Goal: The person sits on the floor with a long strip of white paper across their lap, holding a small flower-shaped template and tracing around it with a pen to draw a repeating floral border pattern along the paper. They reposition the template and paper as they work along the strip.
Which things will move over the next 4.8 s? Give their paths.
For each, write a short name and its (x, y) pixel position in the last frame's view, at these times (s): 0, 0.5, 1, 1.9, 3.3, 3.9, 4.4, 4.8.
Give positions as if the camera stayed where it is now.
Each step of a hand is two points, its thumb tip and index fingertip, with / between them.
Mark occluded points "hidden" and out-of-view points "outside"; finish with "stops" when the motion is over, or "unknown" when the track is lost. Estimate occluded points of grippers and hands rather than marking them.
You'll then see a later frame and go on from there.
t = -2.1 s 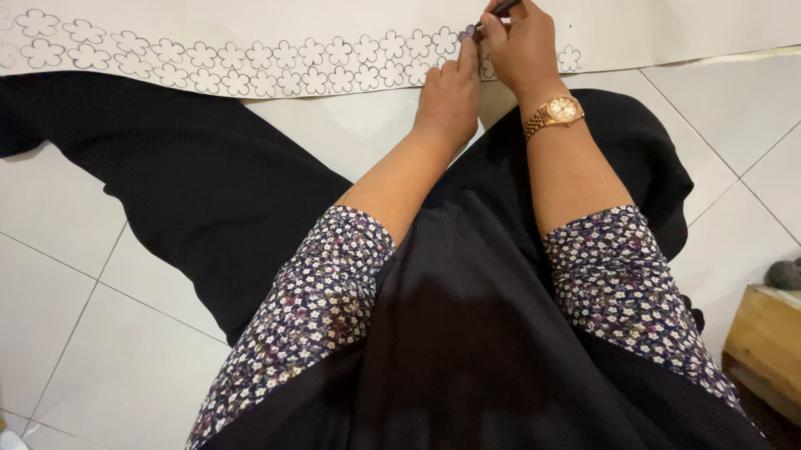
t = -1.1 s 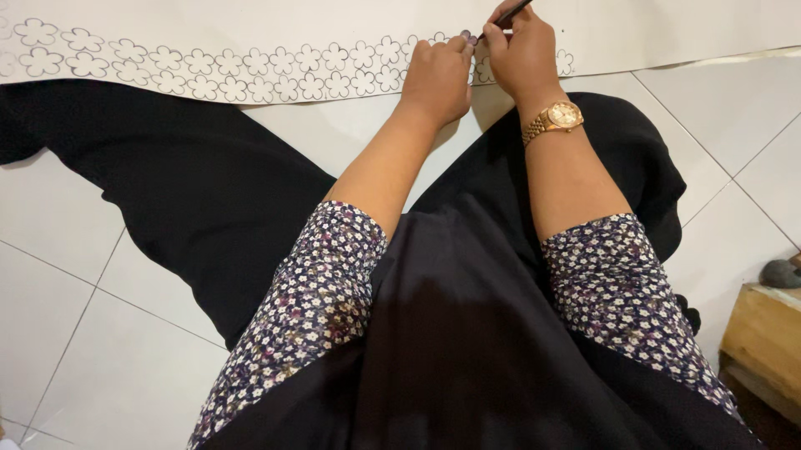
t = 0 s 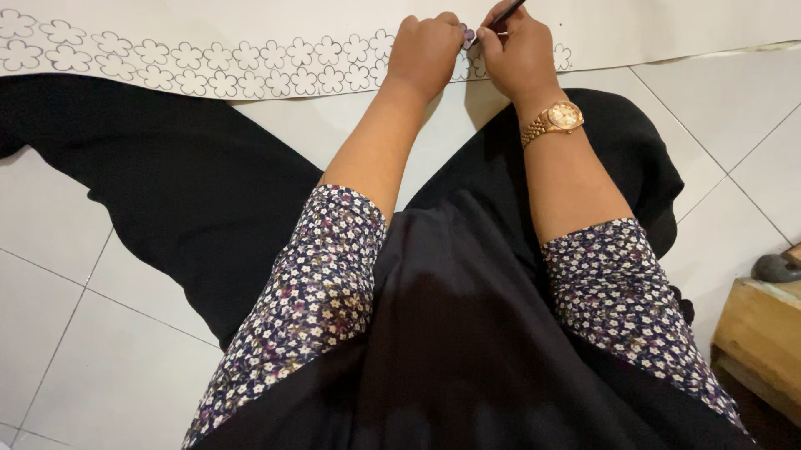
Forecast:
black pen: (502, 16) (498, 14) (499, 12) (492, 16) (491, 15) (474, 46) (510, 46) (498, 47)
small purple flower template: (468, 36) (464, 35) (464, 36) (461, 35) (459, 37) (462, 35) (501, 38) (493, 36)
left hand: (447, 39)/(453, 44) (445, 43)/(452, 47) (450, 31)/(455, 22) (450, 30)/(452, 19) (441, 27)/(451, 5) (423, 73)/(421, 42) (420, 86)/(430, 53) (461, 69)/(449, 28)
right hand: (482, 30)/(489, 24) (472, 36)/(478, 28) (474, 32)/(478, 24) (470, 36)/(474, 31) (469, 31)/(471, 29) (469, 30)/(469, 20) (507, 32)/(515, 22) (496, 23)/(499, 24)

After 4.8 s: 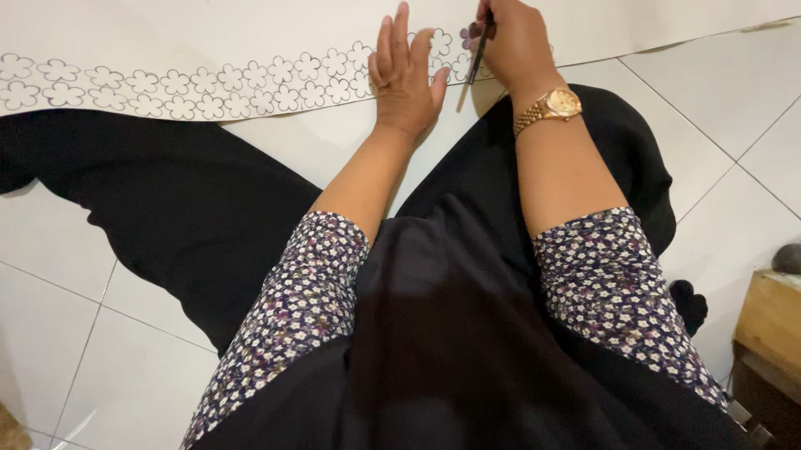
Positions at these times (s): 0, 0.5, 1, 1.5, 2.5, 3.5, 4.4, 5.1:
black pen: (479, 48) (486, 43) (548, 14) (515, 21) (512, 37) (521, 59) (516, 71) (515, 74)
small purple flower template: (471, 37) (470, 61) stops
long white paper strip with flower pattern: (373, 37) (373, 37) (373, 37) (373, 37) (373, 37) (374, 60) (388, 65) (398, 68)
left hand: (445, 73)/(427, 33) (455, 127)/(453, 84) (443, 112)/(430, 66) (447, 160)/(456, 103) (296, 91)/(233, 64) (41, 120)/(2, 92) (125, 135)/(76, 107) (163, 146)/(140, 117)
right hand: (475, 24)/(478, 24) (486, 18)/(488, 11) outside (514, 11)/(520, 1) (502, 46)/(521, 25) (514, 57)/(532, 46) (518, 74)/(528, 58) (525, 77)/(527, 62)

